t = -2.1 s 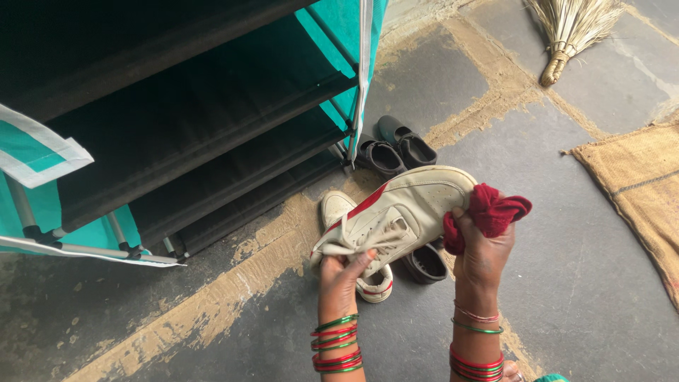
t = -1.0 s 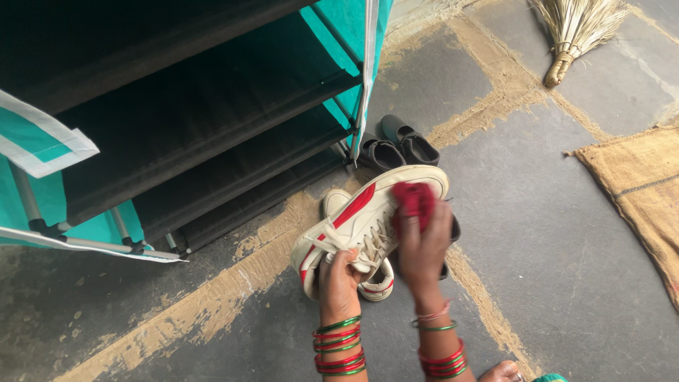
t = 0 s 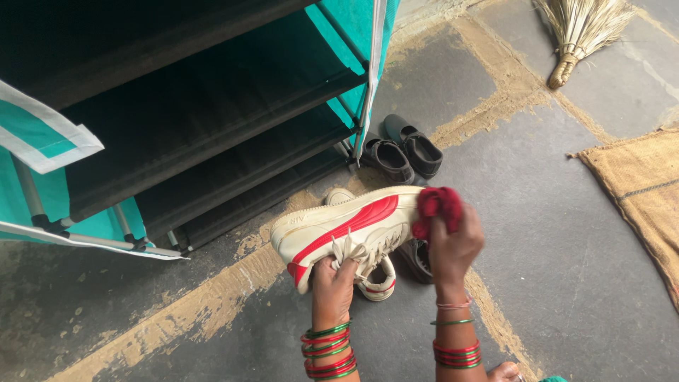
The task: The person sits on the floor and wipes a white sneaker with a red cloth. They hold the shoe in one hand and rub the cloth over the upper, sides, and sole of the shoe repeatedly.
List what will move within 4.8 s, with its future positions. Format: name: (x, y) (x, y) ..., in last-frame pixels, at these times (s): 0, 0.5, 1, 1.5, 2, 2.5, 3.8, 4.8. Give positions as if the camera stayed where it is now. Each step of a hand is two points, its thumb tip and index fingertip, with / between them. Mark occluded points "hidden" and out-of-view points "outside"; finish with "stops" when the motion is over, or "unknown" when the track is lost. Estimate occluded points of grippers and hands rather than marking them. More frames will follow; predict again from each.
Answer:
white sneaker with red stripe: (350, 230) (361, 227) (342, 228) (352, 222) (362, 256) (356, 288) (331, 225) (297, 267)
red cloth: (438, 209) (402, 213) (364, 224) (411, 231) (363, 228) (346, 238) (387, 235) (420, 220)
left hand: (356, 255)/(358, 243) (357, 259)/(358, 243) (351, 260)/(358, 246) (341, 256)/(348, 241) (344, 267)/(349, 253) (335, 258)/(344, 257) (348, 248)/(351, 245) (328, 296)/(324, 299)
right hand: (439, 211)/(451, 199) (400, 224)/(404, 203) (367, 242)/(368, 216) (409, 235)/(413, 217) (357, 243)/(363, 217) (351, 252)/(349, 228) (385, 241)/(388, 222) (419, 226)/(423, 210)

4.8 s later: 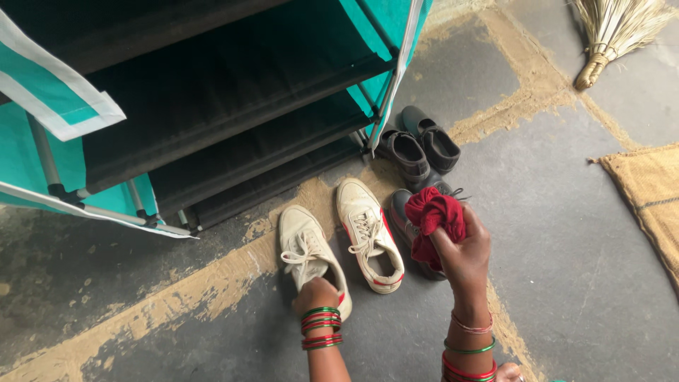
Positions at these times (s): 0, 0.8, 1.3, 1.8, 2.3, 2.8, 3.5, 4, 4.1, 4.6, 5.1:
white sneaker with red stripe: (311, 258) (306, 228) stops
white sneaker with red stripe: (369, 233) (368, 227) (371, 228) (393, 242) (386, 220) (385, 227) (377, 225) (387, 240) (389, 241) (364, 225) (341, 227)
red cloth: (434, 218) (439, 217) (443, 220) (418, 208) (366, 229) (388, 218) (370, 238) (408, 224) (421, 213) (345, 255) (354, 269)
left hand: (332, 288)/(328, 291) (410, 285)/(395, 264) (360, 246)/(362, 242) (344, 241)/(358, 259) (331, 251)/(342, 266) (330, 250)/(340, 267) (325, 246)/(327, 268) (341, 246)/(341, 268) (343, 245)/(343, 269) (299, 242)/(324, 258) (285, 241)/(303, 271)
right hand: (433, 224)/(439, 208) (439, 222)/(443, 208) (443, 225)/(447, 209) (419, 219)/(431, 196) (372, 229)/(370, 219) (380, 237)/(379, 222) (365, 254)/(361, 242) (408, 238)/(404, 222) (418, 227)/(416, 212) (354, 279)/(344, 266) (367, 289)/(356, 283)

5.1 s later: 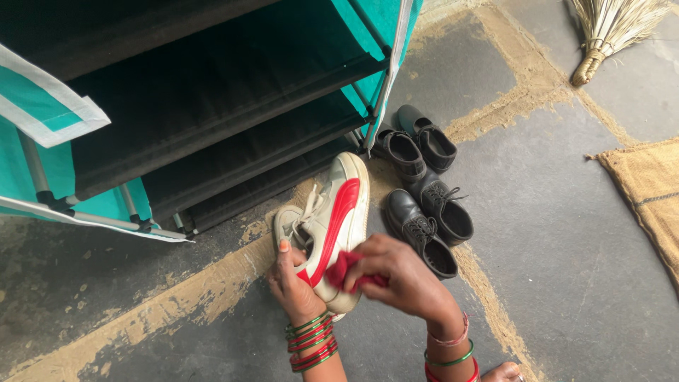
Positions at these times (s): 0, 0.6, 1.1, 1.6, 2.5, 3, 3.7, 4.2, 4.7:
white sneaker with red stripe: (335, 230) (339, 234) (329, 232) (337, 227) (340, 236) (367, 253) (361, 253) (376, 264) (356, 259)
red cloth: (350, 272) (364, 245) (360, 267) (364, 237) (373, 253) (435, 180) (392, 227) (442, 187) (381, 217)
left hand: (281, 244)/(300, 274) (297, 248)/(313, 273) (289, 250)/(313, 273) (288, 246)/(303, 274) (292, 250)/(303, 251) (333, 292)/(304, 307) (331, 270)/(311, 294) (346, 303)/(314, 312) (339, 272)/(312, 291)
right hand: (364, 292)/(352, 286) (365, 267)/(359, 256) (363, 290)/(356, 279) (368, 258)/(364, 250) (381, 274)/(374, 268) (433, 193)/(431, 185) (397, 245)/(393, 237) (440, 196)/(437, 187) (382, 233)/(375, 225)

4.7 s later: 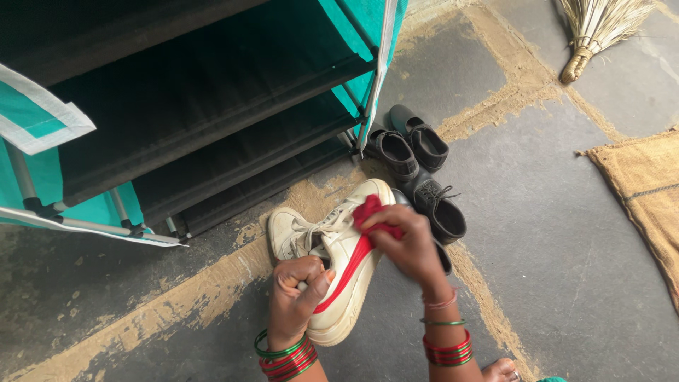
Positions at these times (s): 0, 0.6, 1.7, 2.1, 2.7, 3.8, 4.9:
white sneaker with red stripe: (348, 260) (363, 267) (362, 268) (349, 248) (357, 259) (340, 266) (335, 252)
red cloth: (373, 218) (398, 204) (408, 213) (346, 264) (397, 210) (351, 238) (359, 245)
left hand: (331, 273)/(304, 293) (348, 299)/(313, 308) (346, 268)/(318, 291) (325, 251)/(311, 278) (339, 257)/(316, 283) (294, 241)/(311, 270) (283, 247)/(300, 271)
right hand: (375, 233)/(367, 225) (397, 224)/(390, 213) (401, 227)/(399, 214) (350, 286)/(343, 276) (393, 221)/(391, 210) (355, 261)/(350, 251) (366, 265)/(362, 257)

